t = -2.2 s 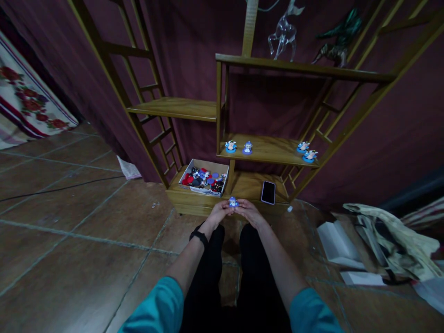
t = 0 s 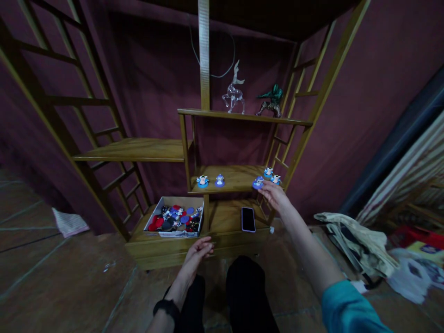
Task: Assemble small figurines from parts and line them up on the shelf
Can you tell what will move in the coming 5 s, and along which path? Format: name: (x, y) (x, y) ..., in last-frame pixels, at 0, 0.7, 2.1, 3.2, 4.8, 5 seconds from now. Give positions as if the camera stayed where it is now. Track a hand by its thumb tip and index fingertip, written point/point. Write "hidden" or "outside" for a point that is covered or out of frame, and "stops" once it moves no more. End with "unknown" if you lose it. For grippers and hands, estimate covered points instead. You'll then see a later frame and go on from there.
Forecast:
purple duck figurine on round base: (258, 183) (241, 180) (250, 179) (263, 182) stops
right hand: (261, 188)/(263, 183) (244, 183)/(244, 178) (249, 181)/(249, 176) (265, 183)/(261, 178) unknown

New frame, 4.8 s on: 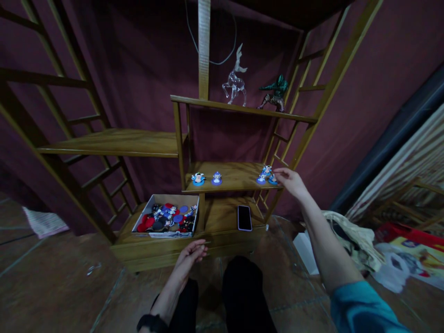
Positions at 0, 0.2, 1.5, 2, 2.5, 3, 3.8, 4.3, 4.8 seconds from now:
left hand: (204, 248)/(205, 242) (200, 248)/(200, 243) (145, 214)/(142, 210) (143, 212)/(141, 209) (142, 212)/(140, 209) (146, 211)/(144, 208) (175, 216)/(173, 212) (170, 211)/(169, 209) (171, 211)/(171, 208)

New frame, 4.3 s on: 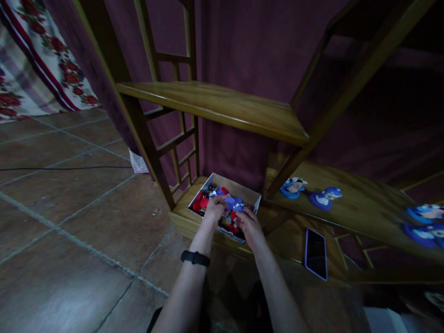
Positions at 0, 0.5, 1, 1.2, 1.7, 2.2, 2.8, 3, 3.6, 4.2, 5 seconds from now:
purple and white duck figure: (238, 207) (236, 207) (238, 204) (238, 205) (238, 204) (239, 204) (239, 203) (238, 203) (239, 204) (238, 205) (244, 223)
round purple base: (230, 203) (231, 203) (234, 208) (235, 208) (235, 209) (235, 208) (235, 209) (235, 209) (236, 209) (234, 210) (240, 225)
left hand: (231, 203)/(231, 199) (233, 204)/(234, 199) (237, 204)/(235, 203) (238, 203)/(235, 205) (239, 205)/(236, 206) (236, 206)/(236, 206) (238, 204)/(236, 206) (238, 205)/(236, 205) (236, 207)/(235, 207) (234, 209)/(232, 208) (242, 230)/(239, 223)
right hand: (237, 211)/(238, 208) (243, 208)/(241, 206) (243, 208)/(242, 207) (245, 206)/(242, 208) (243, 207)/(241, 208) (242, 207)/(241, 207) (242, 208)/(240, 207) (241, 208)/(239, 207) (240, 209)/(238, 208) (240, 212)/(239, 209) (247, 232)/(244, 228)

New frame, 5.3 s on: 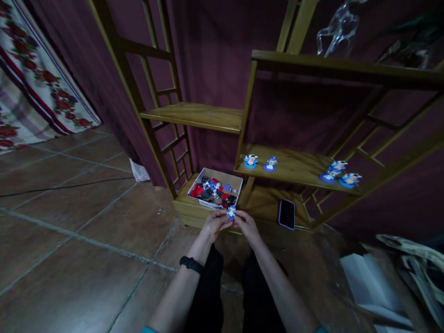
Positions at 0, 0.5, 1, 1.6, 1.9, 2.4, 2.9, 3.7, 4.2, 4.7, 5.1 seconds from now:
purple and white duck figure: (232, 212) (245, 232) (247, 233) (246, 232) (245, 230) (244, 229) (244, 231) (241, 232) (242, 231) (243, 229) (246, 231)
round purple base: (232, 217) (244, 238) (247, 239) (245, 238) (244, 237) (243, 236) (243, 236) (241, 237) (242, 236) stops
left hand: (230, 217)/(229, 213) (244, 237)/(241, 231) (248, 241)/(244, 234) (249, 242)/(247, 234) (246, 239)/(245, 231) (241, 232)/(240, 230) (241, 233)/(237, 231) (238, 231)/(237, 229) (239, 232)/(238, 225) (243, 236)/(240, 225) (242, 232)/(240, 228)
right hand: (235, 216)/(233, 213) (246, 238)/(243, 234) (252, 239)/(250, 234) (248, 238)/(245, 233) (247, 238)/(244, 233) (248, 236)/(246, 230) (247, 236)/(247, 230) (247, 237)/(247, 233) (248, 236)/(247, 228) stops

